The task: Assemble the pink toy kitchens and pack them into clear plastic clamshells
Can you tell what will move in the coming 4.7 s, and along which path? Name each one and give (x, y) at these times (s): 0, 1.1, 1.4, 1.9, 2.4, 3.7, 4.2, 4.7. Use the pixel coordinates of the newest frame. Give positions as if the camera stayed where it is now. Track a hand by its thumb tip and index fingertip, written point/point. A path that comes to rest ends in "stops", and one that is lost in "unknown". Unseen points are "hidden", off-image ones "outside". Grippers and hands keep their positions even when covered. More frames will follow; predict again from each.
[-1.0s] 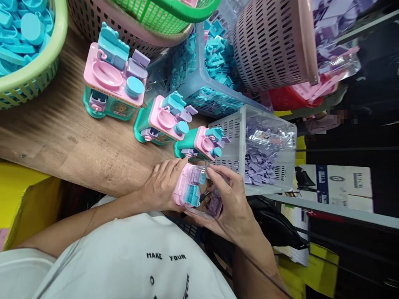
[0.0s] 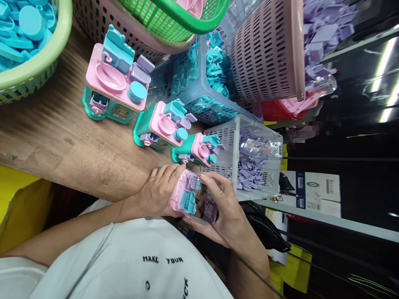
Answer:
pink and teal toy kitchen: (186, 194) (185, 192) (183, 188) (199, 191) (192, 167) (211, 127) stops
pink and teal toy kitchen: (198, 150) (198, 150) (198, 150) (198, 150) (318, 138) (177, 179) (178, 191) (201, 201)
clear plastic clamshell: (203, 202) (199, 196) (198, 194) (212, 194) (204, 168) (227, 123) stops
clear plastic clamshell: hidden hidden hidden hidden hidden (190, 166) (189, 166) (234, 216)
left hand: (189, 213)/(186, 167) (188, 213)/(186, 166) (181, 208)/(187, 161) (199, 155)/(237, 124) (268, 154)/outside (176, 192)/(187, 150) (169, 218)/(193, 165) (193, 222)/(202, 174)
right hand: (187, 211)/(201, 175) (183, 212)/(190, 166) (180, 212)/(205, 167) (198, 208)/(236, 182) (195, 181)/(230, 157) (202, 176)/(202, 166) (181, 176)/(191, 153) (217, 225)/(231, 200)

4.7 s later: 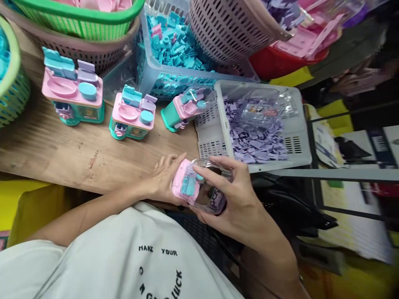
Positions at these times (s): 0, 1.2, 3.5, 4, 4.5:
pink and teal toy kitchen: (188, 182) (190, 186) (191, 139) stops
pink and teal toy kitchen: (133, 115) (133, 115) (138, 127) (156, 137) (156, 137)
clear plastic clamshell: (211, 188) (203, 188) (207, 137) stops
clear plastic clamshell: (264, 108) (264, 108) hidden (276, 112) (287, 133)
left hand: (186, 206)/(188, 156) (186, 199)/(188, 167) (142, 117)/(117, 78) (133, 131)/(133, 104) (337, 126)/(280, 106)

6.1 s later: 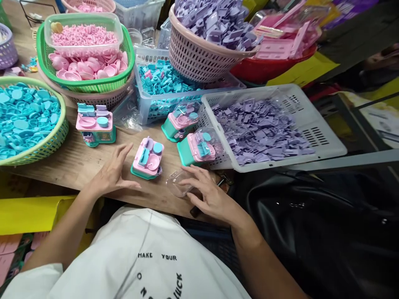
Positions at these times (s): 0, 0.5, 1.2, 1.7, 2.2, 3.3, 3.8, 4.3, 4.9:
pink and teal toy kitchen: (147, 159) (162, 165) (167, 172) (168, 173) (169, 174) (165, 165) (160, 135) stops
pink and teal toy kitchen: (95, 125) (95, 125) (95, 125) (95, 125) (95, 125) (95, 125) (95, 125) (98, 128) (121, 151)
clear plastic clamshell: (178, 184) (202, 184) (174, 171) (172, 171) (170, 173) (170, 162) (163, 129) stops
clear plastic clamshell: (228, 125) hidden hidden hidden hidden hidden hidden (156, 171) (156, 173)
left hand: (141, 186)/(134, 144) (166, 188)/(156, 143) (176, 192)/(165, 154) (174, 192)/(165, 155) (174, 192)/(166, 156) (166, 182)/(156, 145) (145, 132)/(138, 113) (92, 109)/(86, 106) (116, 170)/(108, 126)
right hand: (187, 191)/(177, 185) (191, 195)/(196, 158) (170, 185)/(160, 157) (167, 188)/(158, 157) (168, 187)/(155, 160) (161, 177)/(163, 147) unknown

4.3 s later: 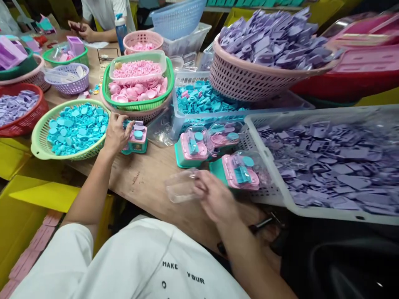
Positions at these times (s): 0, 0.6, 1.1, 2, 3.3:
pink and teal toy kitchen: (135, 137) (150, 160) (170, 178) (177, 185) (175, 186)
clear plastic clamshell: (183, 186) (182, 187) (179, 186) (172, 182) (171, 185)
left hand: (133, 122)/(129, 118) (145, 176)/(144, 136) (176, 202)/(162, 155) (187, 207)/(172, 165) (186, 205)/(173, 167)
right hand: (211, 173)/(198, 180) (184, 200)/(182, 172) unknown

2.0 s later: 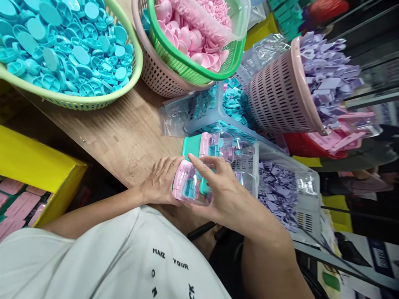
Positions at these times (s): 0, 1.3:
right hand: (188, 197)/(187, 155) (188, 198)/(193, 162)

